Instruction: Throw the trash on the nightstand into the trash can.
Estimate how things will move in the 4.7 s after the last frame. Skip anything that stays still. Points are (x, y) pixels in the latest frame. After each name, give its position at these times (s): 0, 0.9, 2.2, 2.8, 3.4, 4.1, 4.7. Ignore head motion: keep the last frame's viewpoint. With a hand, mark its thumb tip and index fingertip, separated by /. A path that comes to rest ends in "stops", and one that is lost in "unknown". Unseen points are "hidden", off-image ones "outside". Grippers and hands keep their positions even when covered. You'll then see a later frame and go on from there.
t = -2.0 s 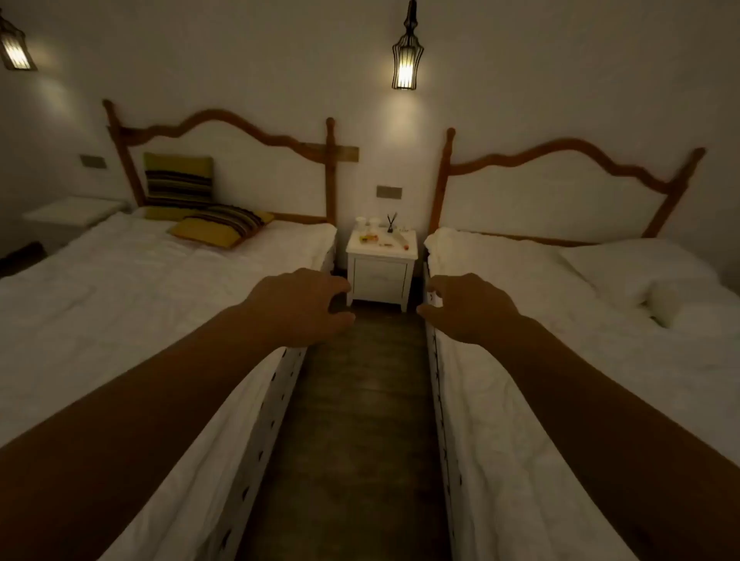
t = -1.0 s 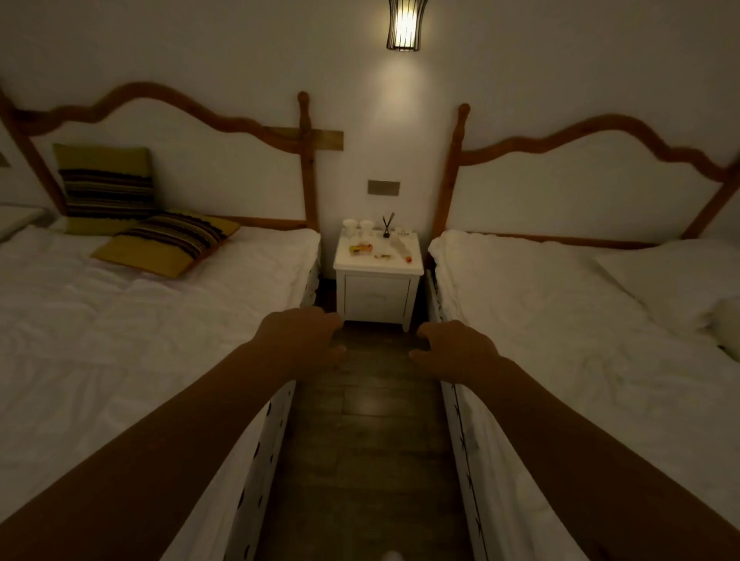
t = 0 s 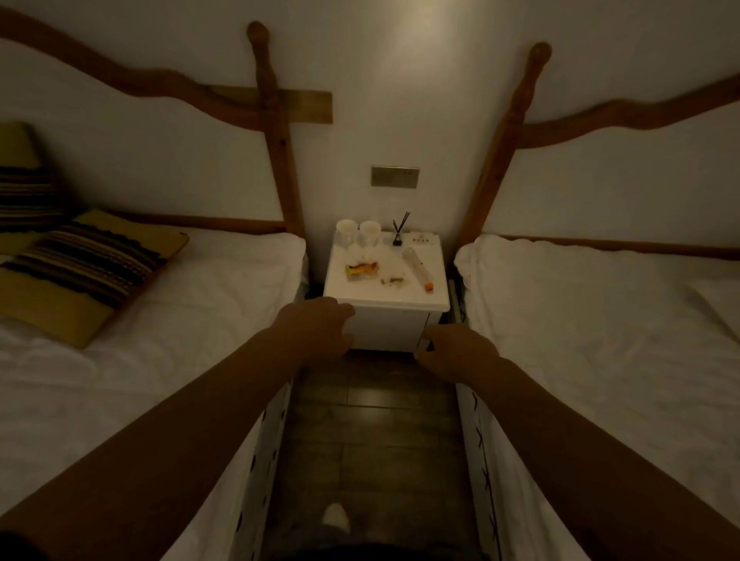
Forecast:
yellow-orange snack wrapper: (361, 270) (361, 270) (370, 256) (396, 225) (469, 165) (631, 365) outside
clear plastic bottle with orange cap: (417, 268) (417, 268) (410, 261) (424, 229) (495, 191) (656, 426) outside
left hand: (356, 336)/(354, 306) (383, 264)/(380, 248) (369, 267)/(372, 262) (386, 235)/(396, 227) (461, 179)/(469, 173) (629, 368)/(627, 371) outside
right hand: (413, 352)/(421, 345) (417, 266)/(422, 264) (413, 277)/(414, 257) (428, 247)/(429, 228) (488, 213)/(505, 186) (597, 438)/(679, 433) outside

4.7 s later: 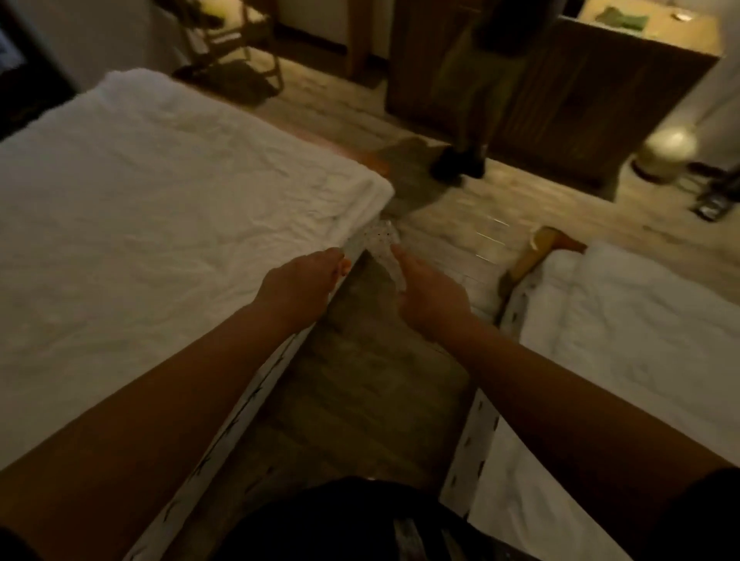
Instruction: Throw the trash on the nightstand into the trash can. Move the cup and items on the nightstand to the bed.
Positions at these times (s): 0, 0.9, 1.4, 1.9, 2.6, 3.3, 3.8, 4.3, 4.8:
yellow-orange snack wrapper: (345, 267) (490, 117) (577, 83) (626, 99) (584, 203) (562, 223) hidden hidden hidden
clear plastic bottle with orange cap: (387, 252) (512, 167) (592, 137) (616, 175) (560, 247) (542, 258) stops
left hand: (334, 273)/(340, 269) (476, 135)/(486, 130) (559, 102)/(571, 92) (608, 114)/(626, 110) (570, 210)/(580, 212) (555, 230)/(567, 231) (594, 210)/(609, 209) (649, 154)/(681, 157) (634, 123)/(683, 133)
right hand: (399, 287)/(397, 237) (508, 183)/(525, 149) (592, 142)/(610, 116) (621, 149)/(649, 145) (572, 220)/(583, 235) (564, 238)/(568, 253) (599, 216)/(602, 227) (647, 168)/(671, 187) (612, 144)/(624, 168)

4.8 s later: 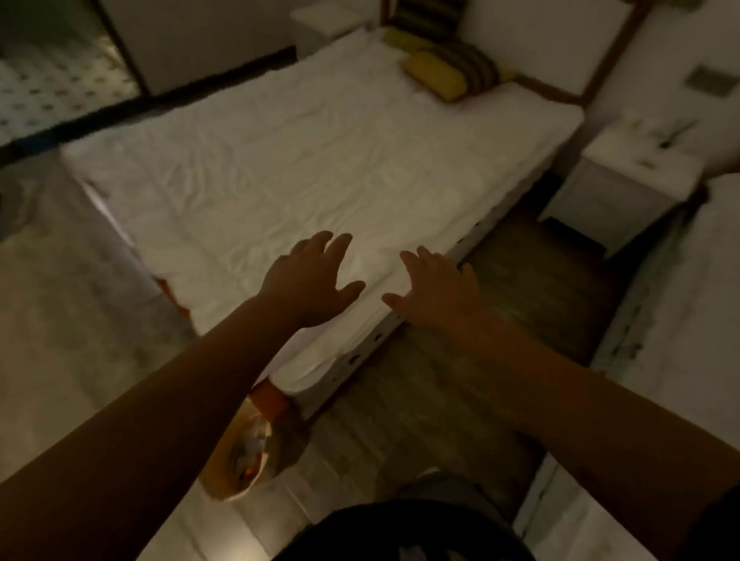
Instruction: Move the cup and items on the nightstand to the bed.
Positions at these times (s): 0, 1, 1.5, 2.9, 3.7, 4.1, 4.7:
white cup: (626, 120) (626, 120) (626, 120) (626, 120) (626, 120) (630, 120) (592, 98)
white cup: (646, 127) (646, 127) (646, 127) (646, 127) (646, 127) (642, 126) (607, 97)
left hand: (365, 280)/(347, 226) (602, 152)/(611, 113) (632, 113)/(643, 87) (671, 70)/(670, 62) (634, 124)/(637, 111) (629, 126)/(635, 118) (592, 109)/(591, 98)
right hand: (381, 291)/(404, 246) (622, 173)/(657, 152) (644, 134)/(676, 122) (678, 81)/(688, 80) (632, 127)/(645, 117) (634, 131)/(641, 122) (602, 108)/(600, 99)

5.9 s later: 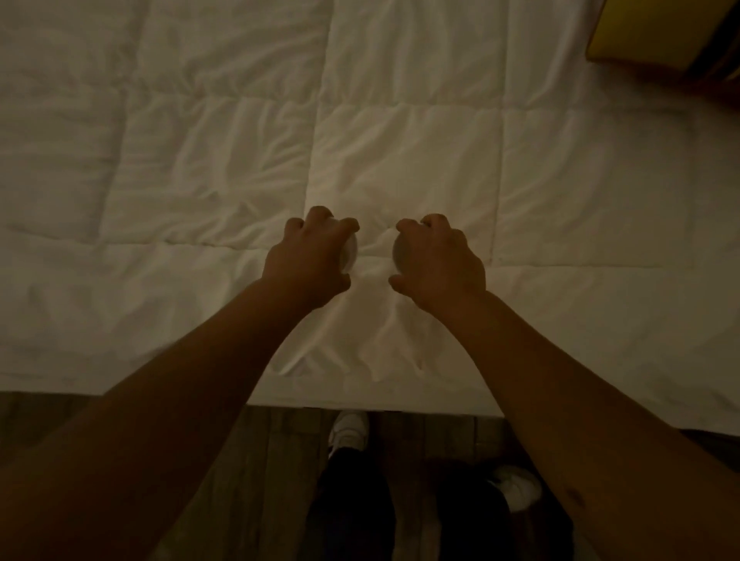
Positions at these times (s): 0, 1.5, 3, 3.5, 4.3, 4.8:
white cup: (338, 250) (309, 254) stops
reed diffuser with white rose: outside outside outside outside (702, 297) (530, 260)
small acrylic sign: outside outside outside outside outside (575, 264)
left hand: (347, 280)/(354, 224) outside outside outside (706, 309)/(700, 286) (536, 262)/(530, 250)
right hand: (387, 279)/(399, 225) outside outside outside outside (598, 262)/(592, 265)

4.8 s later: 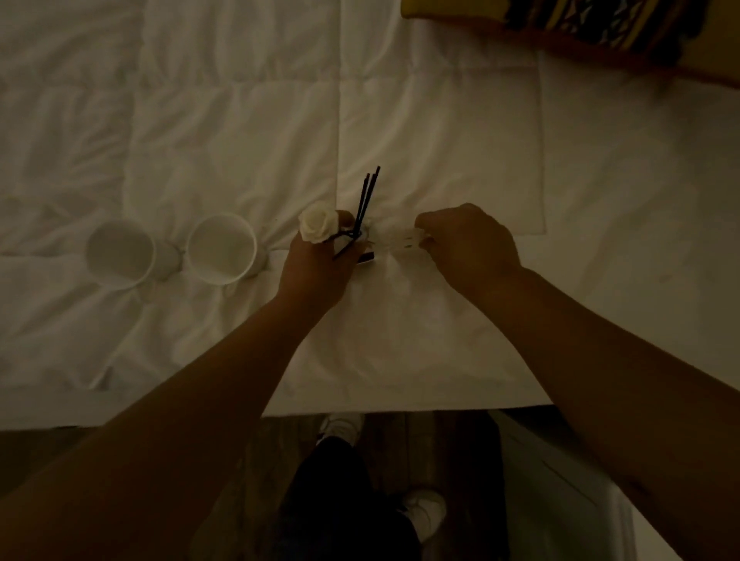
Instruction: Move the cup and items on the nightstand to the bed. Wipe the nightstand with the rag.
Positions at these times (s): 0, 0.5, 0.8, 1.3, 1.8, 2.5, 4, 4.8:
small acrylic sign: (407, 239) (401, 244) (402, 267) hidden hidden hidden hidden hidden
left hand: (363, 240)/(355, 228) (371, 255)/(361, 229) (358, 280)/(327, 222) outside unknown
right hand: (427, 235)/(425, 239) (418, 242)/(420, 229) (417, 260)/(421, 224) (328, 417)/(332, 310) unknown

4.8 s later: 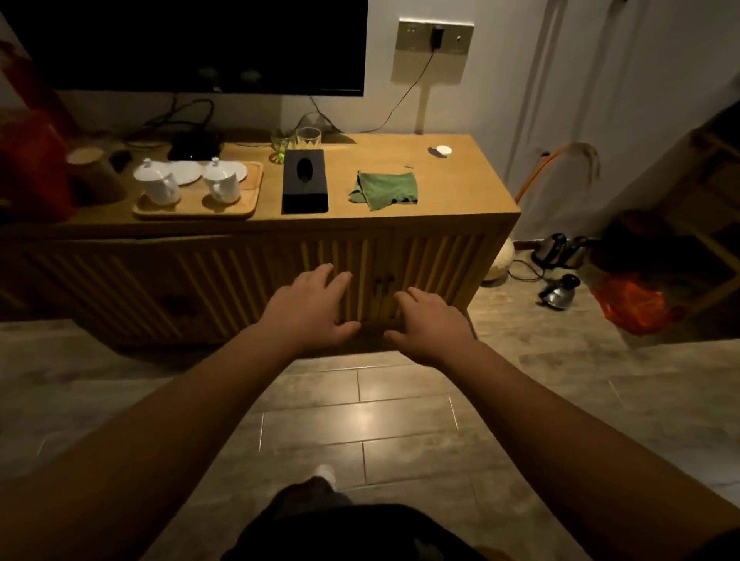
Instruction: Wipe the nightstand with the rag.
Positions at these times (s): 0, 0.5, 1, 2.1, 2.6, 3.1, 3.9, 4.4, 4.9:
green rag: (385, 189) (385, 189) (385, 189) (388, 188) (389, 185) (441, 174) (581, 249) (577, 366) outside
left hand: (360, 321)/(349, 265) (378, 207)/(373, 175) (409, 161)/(399, 140) (376, 186)/(376, 178) (383, 179)/(380, 176) (426, 167)/(431, 164) (577, 226)/(580, 226) (604, 337)/(609, 342) outside
right hand: (381, 330)/(393, 295) (387, 221)/(396, 199) (418, 168)/(422, 157) (404, 181)/(401, 176) (410, 179)/(410, 178) (460, 185)/(460, 186) (592, 278)/(592, 273) (570, 390)/(575, 395) outside

